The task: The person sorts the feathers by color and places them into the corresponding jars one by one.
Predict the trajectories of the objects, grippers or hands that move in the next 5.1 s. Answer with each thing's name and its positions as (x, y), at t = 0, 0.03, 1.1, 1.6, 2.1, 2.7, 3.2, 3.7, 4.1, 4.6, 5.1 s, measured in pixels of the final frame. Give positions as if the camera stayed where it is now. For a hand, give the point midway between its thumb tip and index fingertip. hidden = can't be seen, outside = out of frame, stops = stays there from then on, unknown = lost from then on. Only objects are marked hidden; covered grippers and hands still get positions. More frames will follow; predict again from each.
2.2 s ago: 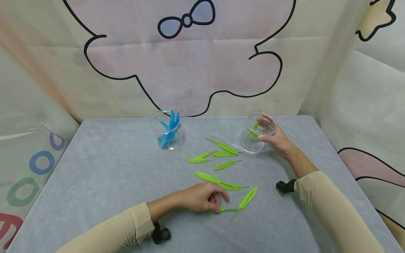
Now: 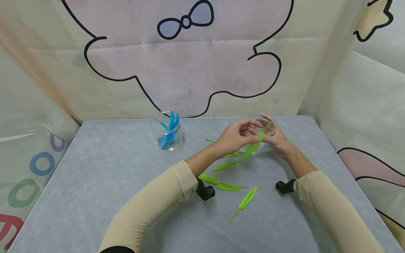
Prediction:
green feather: (254, 145) (254, 145) (261, 118) (261, 120) (261, 122) (259, 126) (254, 135) stops
left hand: (265, 133) (265, 133) (268, 109) (266, 112) (264, 115) (264, 119) (264, 121) (264, 146) (264, 173) (264, 186) (265, 190)

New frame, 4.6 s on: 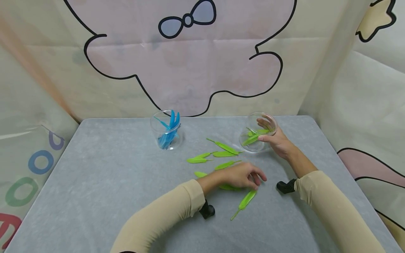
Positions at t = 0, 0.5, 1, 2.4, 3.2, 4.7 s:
green feather: (247, 200) (247, 200) (245, 201) (255, 167) (252, 121) (255, 116)
left hand: (265, 187) (266, 190) (262, 189) (267, 147) (256, 100) (255, 100)

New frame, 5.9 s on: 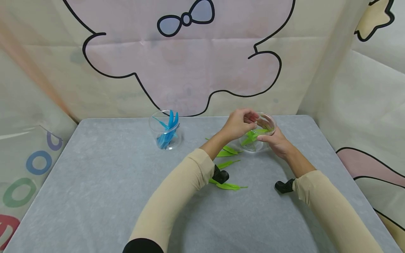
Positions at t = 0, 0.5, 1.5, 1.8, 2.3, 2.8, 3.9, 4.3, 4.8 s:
green feather: (212, 180) (212, 180) (212, 180) (212, 180) (209, 180) (209, 180) (226, 153) (232, 143) (245, 130)
left hand: (262, 122) (255, 143) (225, 177) (224, 179) (223, 180) (223, 178) (236, 146) (242, 137) (253, 125)

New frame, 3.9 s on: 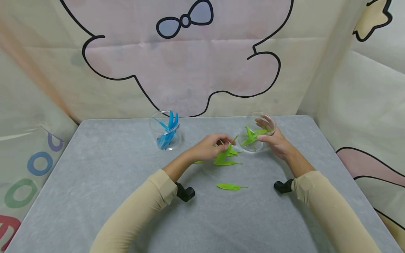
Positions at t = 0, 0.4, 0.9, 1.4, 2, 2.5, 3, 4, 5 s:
green feather: (225, 153) (232, 144) (244, 131) (253, 123) (258, 115) (256, 121) (254, 126) (252, 137) hidden
left hand: (235, 147) (241, 137) (252, 126) (259, 117) (264, 109) (262, 113) (260, 119) (260, 123) (240, 174)

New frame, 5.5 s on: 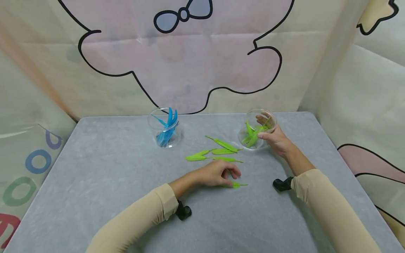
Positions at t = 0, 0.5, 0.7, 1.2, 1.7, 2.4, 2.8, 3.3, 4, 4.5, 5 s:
green feather: (234, 185) (234, 185) (234, 185) (234, 186) (234, 186) (233, 174) (238, 162) (244, 150) (255, 128) (259, 118) (259, 123)
left hand: (240, 182) (238, 183) (237, 181) (238, 181) (239, 181) (242, 168) (246, 155) (252, 141) (260, 120) (261, 109) (262, 115)

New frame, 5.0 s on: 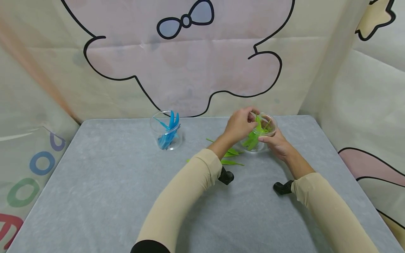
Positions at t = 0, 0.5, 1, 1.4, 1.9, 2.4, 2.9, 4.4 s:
green feather: (259, 126) (257, 135) hidden hidden hidden hidden hidden hidden
green feather: (229, 163) (229, 163) (229, 163) (229, 163) (229, 163) (231, 163) (231, 163) (248, 146)
left hand: (262, 118) (263, 120) (256, 119) (245, 138) (239, 155) (235, 159) (234, 160) (253, 142)

